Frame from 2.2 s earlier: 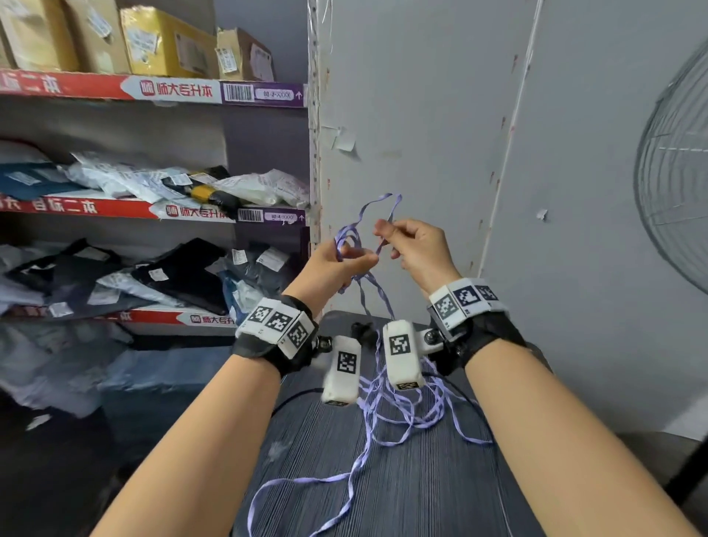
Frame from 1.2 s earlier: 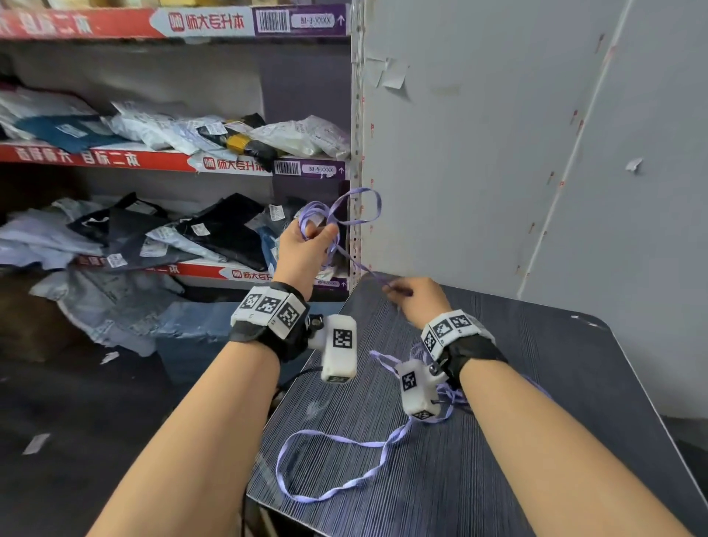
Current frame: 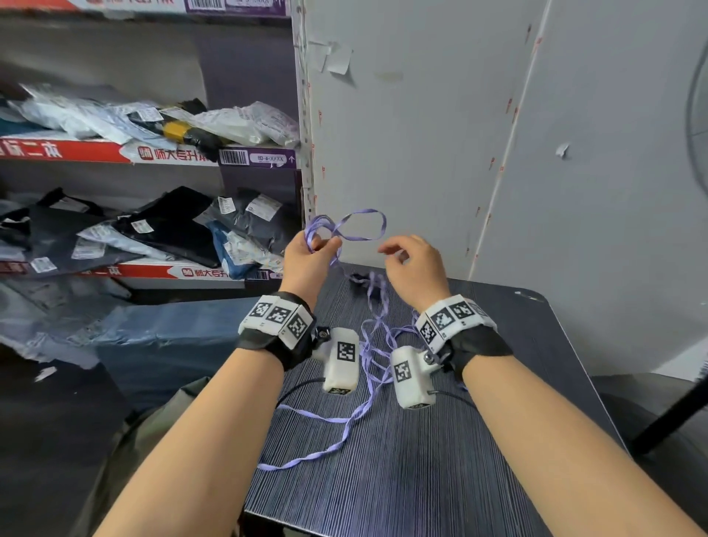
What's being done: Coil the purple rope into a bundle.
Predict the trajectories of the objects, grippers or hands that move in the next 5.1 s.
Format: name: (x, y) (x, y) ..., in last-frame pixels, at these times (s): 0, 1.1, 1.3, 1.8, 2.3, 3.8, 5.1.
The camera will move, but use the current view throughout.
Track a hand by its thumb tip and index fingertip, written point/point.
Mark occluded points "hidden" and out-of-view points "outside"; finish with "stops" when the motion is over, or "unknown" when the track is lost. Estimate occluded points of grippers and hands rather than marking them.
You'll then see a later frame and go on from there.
purple rope: (376, 338) (367, 350) (365, 348) (359, 353) (364, 354) (370, 353) (408, 352)
left hand: (335, 241)/(317, 245) (320, 212)/(311, 244) (314, 204)/(318, 227) (318, 230)/(318, 231) (342, 244)/(333, 264) (359, 256)/(357, 271) (293, 217)/(302, 241)
right hand: (396, 255)/(377, 251) (405, 234)/(394, 239) (370, 269)/(373, 284) (345, 277)/(352, 278) (360, 281)/(373, 292) (373, 269)/(362, 265) (415, 295)/(415, 320)

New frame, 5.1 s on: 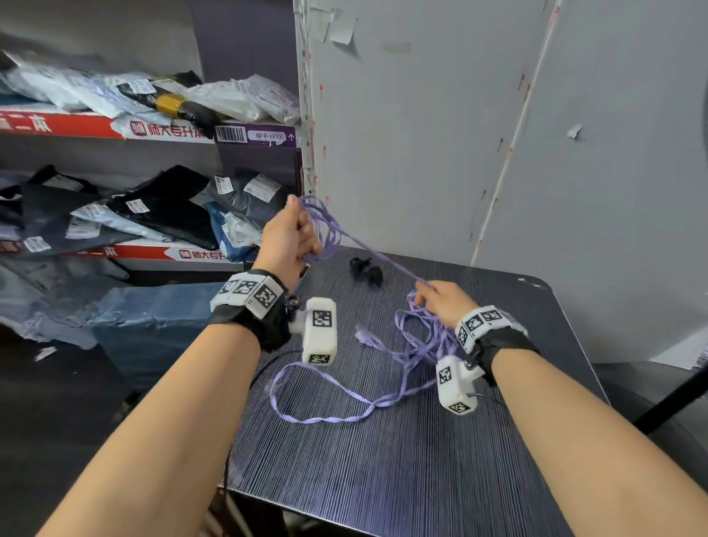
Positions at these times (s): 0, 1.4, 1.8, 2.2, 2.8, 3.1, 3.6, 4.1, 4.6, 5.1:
purple rope: (409, 338) (389, 335) (399, 336) (396, 334) (420, 333) (430, 320) (431, 315) (406, 308) (392, 288) (379, 291)
left hand: (292, 197)/(302, 222) (363, 234)/(361, 238) (367, 261)/(364, 263) (376, 288)/(357, 290) (333, 240)/(329, 246) (303, 231)/(302, 248) (318, 241)/(313, 262) (361, 232)/(349, 256) (363, 219)/(358, 252) (346, 224)/(342, 239)
right hand: (418, 280)/(417, 305) (364, 286)/(354, 280) (377, 300)/(384, 300) (379, 307)/(382, 310) (441, 290)/(436, 287) (455, 270)/(443, 264) (443, 271)/(432, 265) (398, 257)/(393, 256) (396, 265)/(382, 260) (407, 307)/(377, 287)

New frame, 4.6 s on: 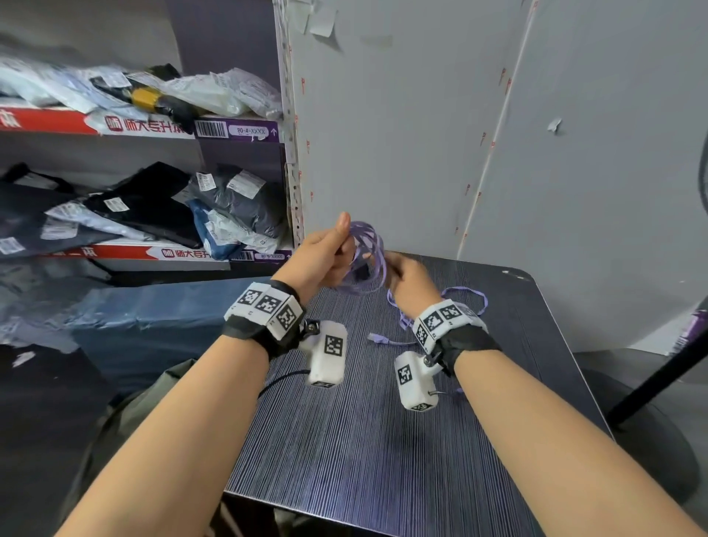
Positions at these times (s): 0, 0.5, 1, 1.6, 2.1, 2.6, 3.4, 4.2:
purple rope: (376, 282) (364, 286) (345, 249) (392, 313) (401, 310) (406, 307) (385, 297) (386, 296)
left hand: (346, 213)/(341, 247) (329, 219)/(325, 234) (359, 254)/(352, 264) (360, 294)/(348, 302) (301, 273)/(301, 287) (309, 255)/(304, 279) (360, 241)/(338, 268) (352, 243)/(347, 265)
right hand: (380, 259)/(367, 255) (393, 302)/(362, 282) (363, 282)/(368, 286) (381, 301)/(386, 292) (427, 287)/(421, 297) (444, 283)/(448, 267) (353, 253)/(351, 234) (374, 253)/(364, 253)

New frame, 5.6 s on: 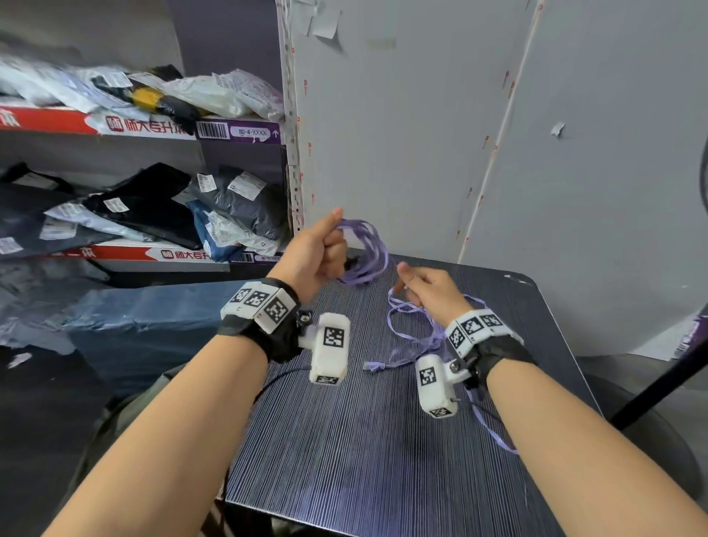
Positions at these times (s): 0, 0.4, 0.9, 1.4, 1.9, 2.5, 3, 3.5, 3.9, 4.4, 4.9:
purple rope: (392, 301) (384, 269) (393, 336) (393, 327) (396, 311) (400, 306) (408, 305) (409, 301) (410, 306) (370, 292) (391, 316)
left hand: (339, 211)/(325, 244) (331, 190)/(336, 231) (366, 229)/(352, 247) (378, 268)/(345, 282) (346, 273)/(337, 295) (291, 244)/(287, 266) (279, 242)/(280, 263) (280, 249)/(280, 269) (307, 257)/(306, 279) (352, 247)/(327, 276) (353, 233)/(347, 280)
right hand: (396, 263)/(395, 293) (395, 286)/(386, 289) (359, 295)/(361, 293) (386, 293)/(382, 289) (405, 294)/(395, 293) (437, 314)/(427, 311) (455, 303)/(446, 300) (479, 296)/(471, 283) (462, 296)/(459, 278) (369, 294)/(367, 308) (360, 299)/(357, 271)

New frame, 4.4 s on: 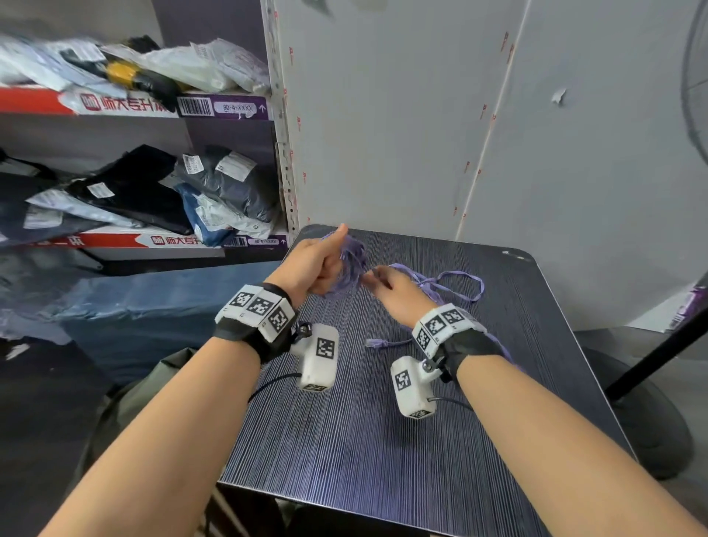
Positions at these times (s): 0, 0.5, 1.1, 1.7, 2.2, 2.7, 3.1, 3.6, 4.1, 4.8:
purple rope: (365, 271) (387, 295) (389, 283) (378, 284) (382, 278) (351, 290) (330, 247) (357, 305) (372, 282) (372, 274)
left hand: (345, 225)/(320, 255) (345, 209)/(340, 259) (348, 223)/(356, 261) (338, 219)/(321, 257) (356, 204)/(342, 257) (315, 221)/(316, 228) (358, 249)/(348, 261) (381, 281)/(356, 299) (386, 282)/(371, 297) (375, 255)/(378, 279)
right hand: (364, 274)/(362, 288) (354, 278)/(351, 250) (381, 252)/(375, 253) (365, 260)/(365, 257) (381, 243)/(373, 250) (385, 293)/(369, 287) (370, 268)/(373, 271) (378, 291)/(343, 252) (366, 299)/(372, 297) (356, 280)/(356, 286)

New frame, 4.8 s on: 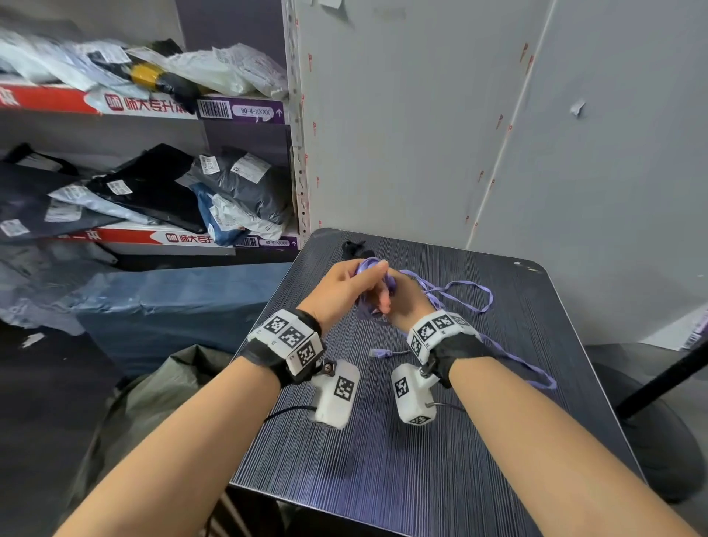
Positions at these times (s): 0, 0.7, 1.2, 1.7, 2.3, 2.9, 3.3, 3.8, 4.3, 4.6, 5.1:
purple rope: (382, 282) (380, 283) (378, 299) (382, 304) (380, 301) (397, 283) (399, 283) (396, 303) (402, 285) (402, 287) (397, 288)
left hand: (386, 264)/(389, 289) (377, 294)/(383, 297) (372, 296)/(371, 291) (382, 284)/(382, 273) (383, 267)/(380, 282) (319, 245)/(317, 261) (297, 242)/(296, 262) (350, 241)/(346, 260) (346, 251)/(337, 269) (340, 247)/(334, 263) (360, 236)/(354, 245)
right hand: (366, 287)/(365, 293) (395, 278)/(385, 280) (393, 278)/(386, 276) (392, 268)/(385, 263) (378, 278)/(375, 268) (446, 263)/(438, 267) (475, 267)/(468, 273) (370, 264)/(375, 251) (431, 271)/(418, 272) (442, 270)/(433, 271) (416, 269)/(404, 246)

